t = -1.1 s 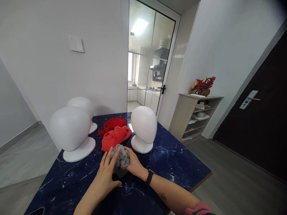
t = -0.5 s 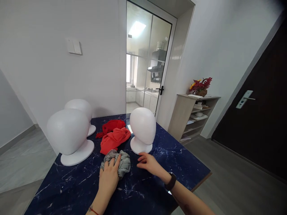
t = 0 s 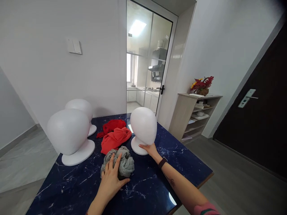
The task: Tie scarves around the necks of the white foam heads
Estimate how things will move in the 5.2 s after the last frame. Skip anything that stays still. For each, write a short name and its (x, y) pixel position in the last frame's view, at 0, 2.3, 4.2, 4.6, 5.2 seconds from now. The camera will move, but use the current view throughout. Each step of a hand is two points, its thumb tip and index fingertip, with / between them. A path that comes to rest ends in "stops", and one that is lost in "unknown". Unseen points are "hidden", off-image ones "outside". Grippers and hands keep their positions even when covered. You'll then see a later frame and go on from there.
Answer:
white foam mannequin head: (143, 129) (69, 180) hidden (55, 186) (55, 186)
left hand: (123, 176)/(120, 154) (87, 212)/(60, 201) unknown
right hand: (140, 145)/(145, 136) outside/(87, 176) (116, 182)/(118, 157) (121, 171)/(120, 162) (125, 171)/(121, 160)

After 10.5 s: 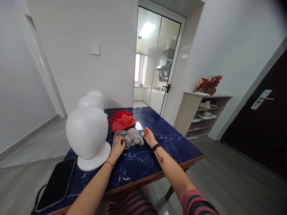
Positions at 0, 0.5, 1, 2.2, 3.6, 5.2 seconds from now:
gray scarf: (129, 138) (129, 138) (129, 138) (129, 139) (128, 141) (123, 139)
left hand: (124, 141)/(126, 139) (124, 141)/(125, 139) (123, 142)/(125, 139) (124, 146)/(124, 139) (125, 155)/(127, 158) (102, 150)/(90, 144)
right hand: (146, 127)/(145, 129) (146, 127)/(145, 129) (146, 128)/(145, 129) (142, 131)/(141, 133) (143, 133)/(143, 135) (120, 148)/(120, 140)

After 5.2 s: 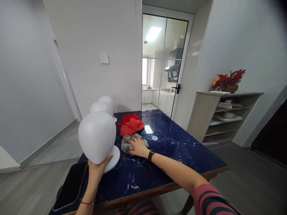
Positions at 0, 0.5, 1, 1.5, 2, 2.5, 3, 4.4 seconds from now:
gray scarf: (131, 143) (149, 135) (160, 131) (166, 133) (170, 132) (166, 132) (165, 142) (143, 153)
white foam mannequin head: (98, 140) (128, 129) (141, 126) (138, 126) stops
left hand: (111, 154)/(100, 147) (137, 149)/(130, 140) (142, 141)/(131, 131) (140, 147)/(132, 133) (139, 143)/(133, 130) (139, 144)/(133, 132) (133, 158)/(128, 146) (97, 166)/(102, 154)
right hand: (128, 152)/(129, 144) (150, 139)/(148, 133) (160, 126)/(161, 124) (153, 135)/(155, 136) (162, 133)/(163, 132) (165, 125)/(164, 125) (159, 159)/(156, 159) (188, 146)/(188, 139)

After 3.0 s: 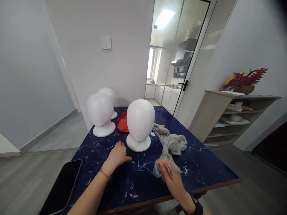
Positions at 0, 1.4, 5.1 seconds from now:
gray scarf: (170, 147) (144, 156) (162, 81)
left hand: (133, 160)/(127, 145) (92, 168)/(98, 154) (98, 107)/(100, 101)
right hand: (164, 168)/(160, 166) (195, 151)/(196, 143) (164, 88)/(163, 90)

